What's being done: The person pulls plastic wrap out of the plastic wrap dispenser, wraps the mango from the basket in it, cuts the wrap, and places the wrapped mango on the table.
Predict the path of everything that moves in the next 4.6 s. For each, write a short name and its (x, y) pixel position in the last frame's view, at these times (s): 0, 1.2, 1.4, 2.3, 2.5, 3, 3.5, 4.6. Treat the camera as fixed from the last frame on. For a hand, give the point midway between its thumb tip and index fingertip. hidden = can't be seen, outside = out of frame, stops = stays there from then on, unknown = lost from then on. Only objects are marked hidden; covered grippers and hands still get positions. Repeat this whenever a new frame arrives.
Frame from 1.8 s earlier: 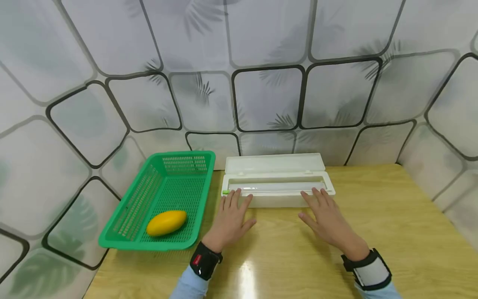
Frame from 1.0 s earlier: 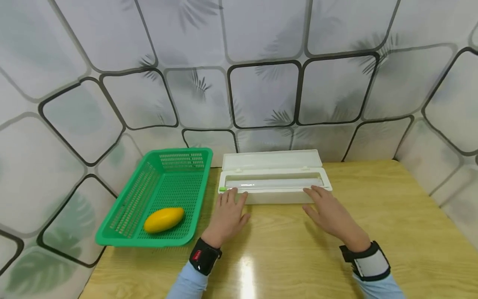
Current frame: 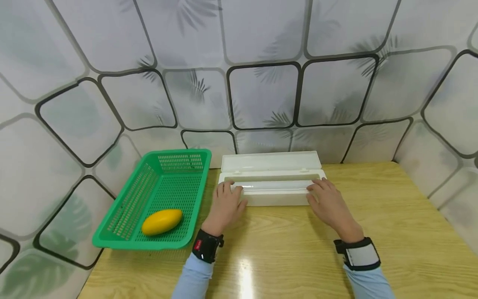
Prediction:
left hand: (243, 194) (239, 193) (239, 194) (238, 188) (238, 189) (238, 188) (238, 187) (235, 182)
right hand: (308, 191) (307, 190) (308, 189) (306, 188) (306, 188) (302, 189) (287, 189) (306, 183)

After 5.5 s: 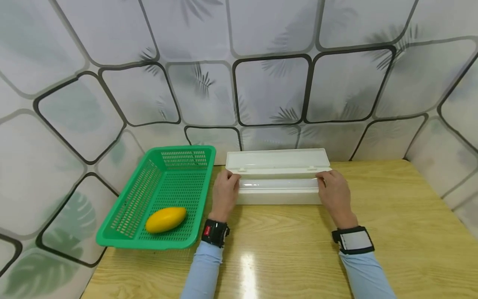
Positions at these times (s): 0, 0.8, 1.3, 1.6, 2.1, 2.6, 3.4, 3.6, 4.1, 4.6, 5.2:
left hand: (239, 179) (237, 177) (236, 176) (235, 175) (234, 174) (233, 173) stops
right hand: (317, 178) (320, 176) (322, 172) (322, 172) (324, 170) (326, 169) (329, 167) (330, 167) (331, 167) stops

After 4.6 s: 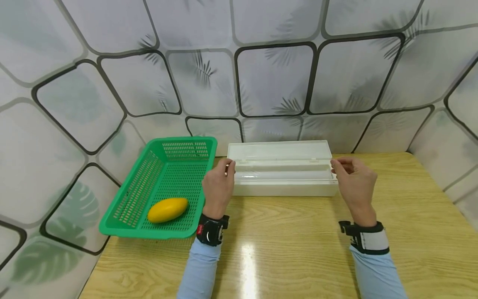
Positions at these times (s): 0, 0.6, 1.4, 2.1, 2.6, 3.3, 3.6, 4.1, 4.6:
right hand: (334, 161) (337, 159) (340, 159) (343, 159) (345, 160) (346, 159) stops

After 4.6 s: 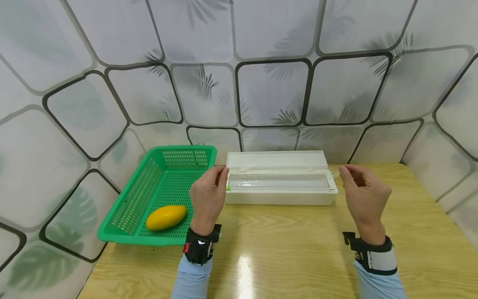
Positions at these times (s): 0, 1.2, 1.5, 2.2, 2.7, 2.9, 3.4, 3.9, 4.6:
right hand: (343, 167) (347, 167) (348, 167) (351, 167) (353, 170) stops

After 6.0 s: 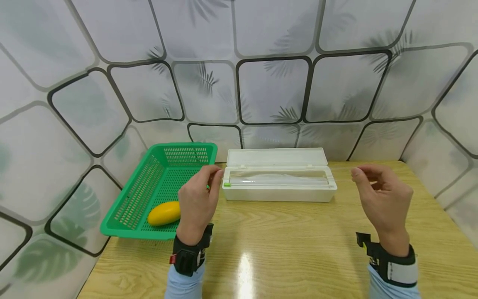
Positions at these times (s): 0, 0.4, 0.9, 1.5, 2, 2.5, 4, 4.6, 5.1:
clear plastic wrap: (285, 176) (285, 177) (285, 179) (285, 181) (284, 183) (284, 185) (283, 197) (284, 199) (282, 207)
left hand: (222, 172) (221, 173) (221, 176) (221, 179) (220, 180) (220, 185) (224, 202) (228, 206) (234, 217)
right hand: (356, 170) (357, 170) (356, 174) (355, 178) (354, 180) (354, 183) (345, 204) (342, 207) (329, 215)

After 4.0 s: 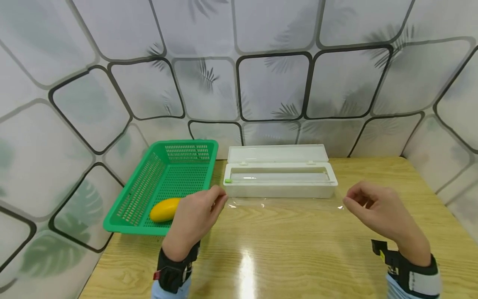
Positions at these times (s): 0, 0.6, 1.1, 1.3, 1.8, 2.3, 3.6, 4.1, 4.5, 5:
clear plastic wrap: (283, 194) (284, 196) (282, 203) (282, 206) (283, 212) (283, 214) stops
left hand: (225, 199) (229, 202) (235, 213) (235, 218) (234, 232) (233, 241) (233, 248) (234, 249) (236, 245) (235, 243)
right hand: (345, 200) (343, 203) (330, 211) (329, 217) (328, 234) (329, 246) (333, 257) (331, 253) (335, 247) (340, 247)

